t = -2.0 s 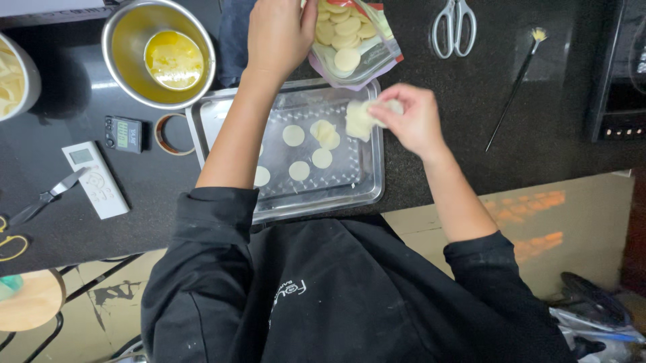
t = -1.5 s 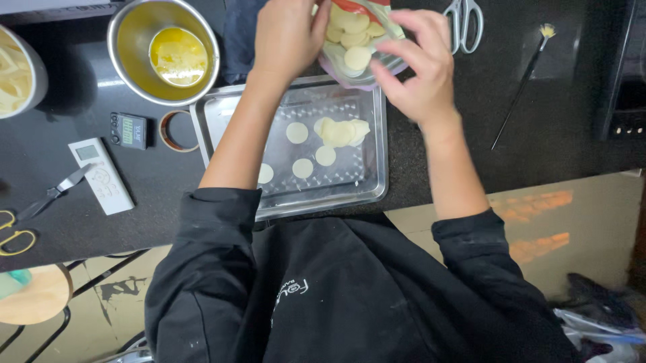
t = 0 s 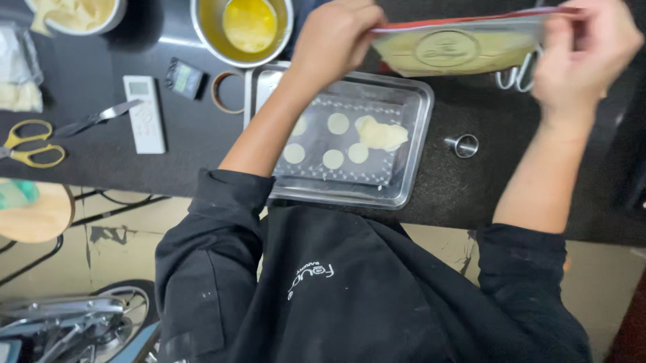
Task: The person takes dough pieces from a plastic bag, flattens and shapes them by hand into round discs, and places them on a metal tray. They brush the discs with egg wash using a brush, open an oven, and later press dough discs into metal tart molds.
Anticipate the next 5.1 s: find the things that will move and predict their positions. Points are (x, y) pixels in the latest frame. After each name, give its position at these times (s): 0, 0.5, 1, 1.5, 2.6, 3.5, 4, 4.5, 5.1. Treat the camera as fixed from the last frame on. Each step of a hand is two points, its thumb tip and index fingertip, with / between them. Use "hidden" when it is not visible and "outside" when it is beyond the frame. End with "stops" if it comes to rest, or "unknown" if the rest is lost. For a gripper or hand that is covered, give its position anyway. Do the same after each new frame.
plastic zip bag of dough discs: (459, 45) (450, 7) (416, 5) (416, 5) hidden hidden hidden hidden hidden
black digital timer: (186, 79) (196, 76) (192, 115) (159, 171) hidden hidden hidden hidden hidden
left hand: (372, 37)/(370, 30) (214, 89)/(179, 61) (201, 130)/(189, 110) (185, 179)/(162, 166) outside outside outside outside outside
right hand: (555, 33)/(559, 32) (447, 39)/(450, 40) (316, 114)/(315, 108) (191, 144)/(190, 136) outside outside unknown

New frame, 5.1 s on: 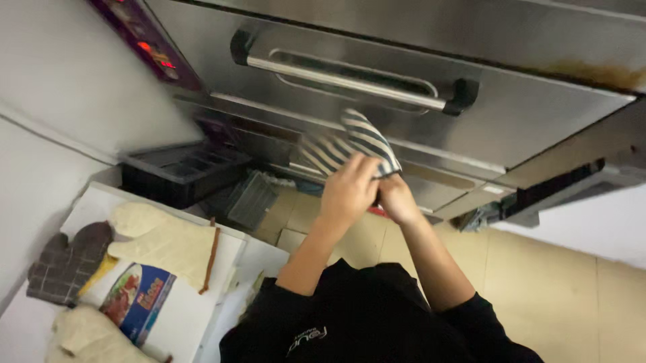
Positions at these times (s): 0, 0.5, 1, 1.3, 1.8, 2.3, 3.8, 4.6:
striped oven mitt: (353, 149) (429, 201) (499, 272) (452, 259) (633, 218) hidden hidden hidden
steel oven door: (353, 91) (353, 91) (357, 120) (347, 140) (356, 96) (351, 88) hidden hidden
left hand: (375, 177)/(374, 160) (423, 253)/(436, 248) (312, 147)/(337, 148) (325, 172)/(329, 178) (337, 94)/(346, 95) (317, 120)/(333, 101) outside outside
right hand: (364, 166)/(366, 164) (404, 169)/(406, 165) (469, 219)/(468, 211) (425, 207)/(422, 199) (599, 137)/(591, 126) unknown

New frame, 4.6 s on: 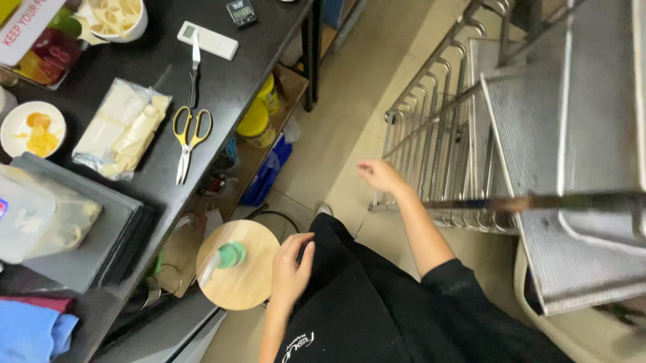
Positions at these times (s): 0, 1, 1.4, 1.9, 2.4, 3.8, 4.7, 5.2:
left hand: (311, 243)/(311, 235) (253, 37)/(246, 36) (232, 49)/(226, 49) (262, 33)/(249, 28) (271, 34)/(261, 28) (267, 40)/(260, 36) (269, 38)/(257, 31) (273, 39)/(258, 29)
right hand: (361, 171)/(359, 164) outside outside outside outside outside outside outside

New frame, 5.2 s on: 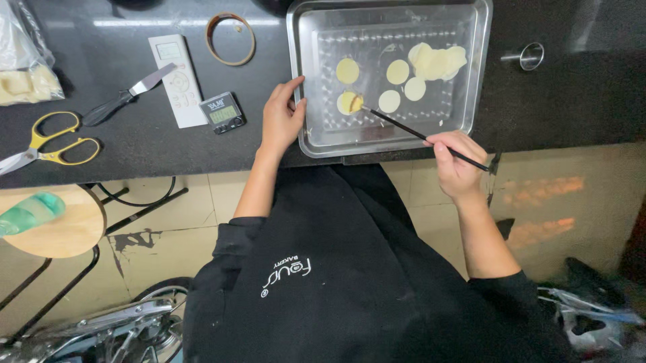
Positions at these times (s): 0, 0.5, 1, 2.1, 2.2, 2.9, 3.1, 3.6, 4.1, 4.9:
long black pastry brush: (419, 135) (423, 80) (451, 33) (459, 149) (463, 153) (470, 128) (481, 129) (554, 122) (518, 142) (537, 144)
left hand: (304, 102)/(302, 77) (302, 99)/(301, 75) (302, 100)/(301, 77) (382, 113)/(372, 110) (381, 114)/(372, 111) (390, 88)/(378, 87) (389, 86)/(378, 85) (412, 70)/(411, 61) (410, 93)/(407, 91) (410, 86)/(411, 83)
right hand: (440, 140)/(434, 138) (451, 89)/(441, 85) (465, 41)/(455, 38) (482, 159)/(474, 157) (482, 160)/(474, 158) (496, 140)/(488, 139) (499, 136)/(490, 135) (589, 134)/(564, 131) (540, 150)/(529, 150) (564, 152)/(556, 153)

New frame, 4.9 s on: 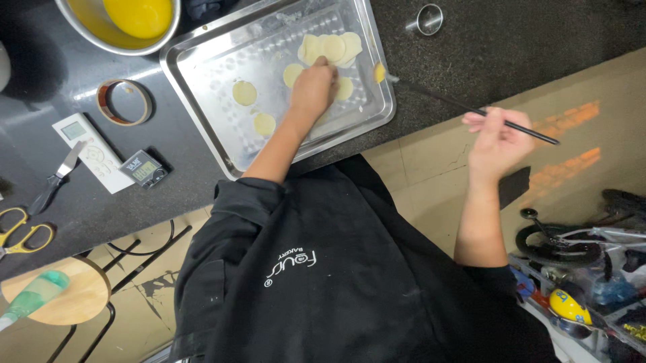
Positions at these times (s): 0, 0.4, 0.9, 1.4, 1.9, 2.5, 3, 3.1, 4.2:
long black pastry brush: (466, 108) (464, 106) (438, 114) (429, 114) (362, 122) (374, 123) (375, 93) (367, 104) (320, 117)
round dough disc: (294, 76) (294, 76) (294, 76) (294, 76) (294, 80) (280, 77) stops
round dough disc: hidden hidden hidden hidden (313, 115) (302, 126) stops
left hand: (332, 84)/(332, 80) (332, 106)/(333, 103) (333, 89)/(326, 89) (326, 86)/(320, 85) (291, 76)/(287, 74) (237, 90)/(233, 89) (259, 126)/(257, 121) (263, 127)/(261, 122) (256, 129)/(248, 130)
right hand: (495, 109)/(489, 112) (502, 109)/(492, 111) (442, 109)/(439, 111) (435, 108)/(432, 112) (322, 112)/(328, 103) (323, 128)/(322, 125) (326, 90)/(328, 86) (321, 99)/(323, 93) (334, 113)/(333, 115)

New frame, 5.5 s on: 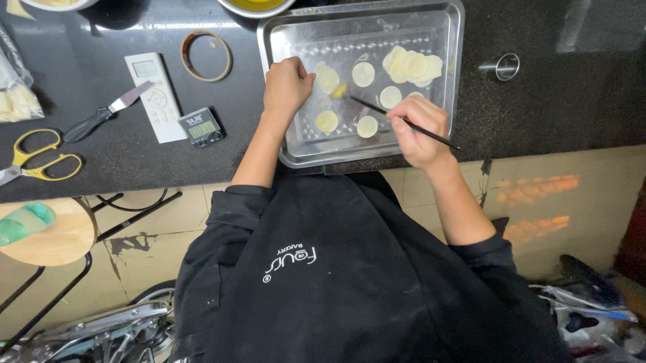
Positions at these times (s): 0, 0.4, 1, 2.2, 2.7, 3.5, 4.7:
long black pastry brush: (397, 119) (422, 109) (475, 127) (451, 153) (469, 125) outside hidden
left hand: (313, 76)/(302, 80) (335, 71)/(326, 73) (367, 82)/(358, 80) (356, 122)/(347, 118) (362, 117)/(352, 113) (161, 227)/(140, 222) outside
right hand: (386, 115)/(387, 116) (422, 112)/(419, 112) (472, 119)/(465, 122) (444, 142)/(438, 144) (480, 112)/(470, 117) (284, 59)/(289, 68) outside

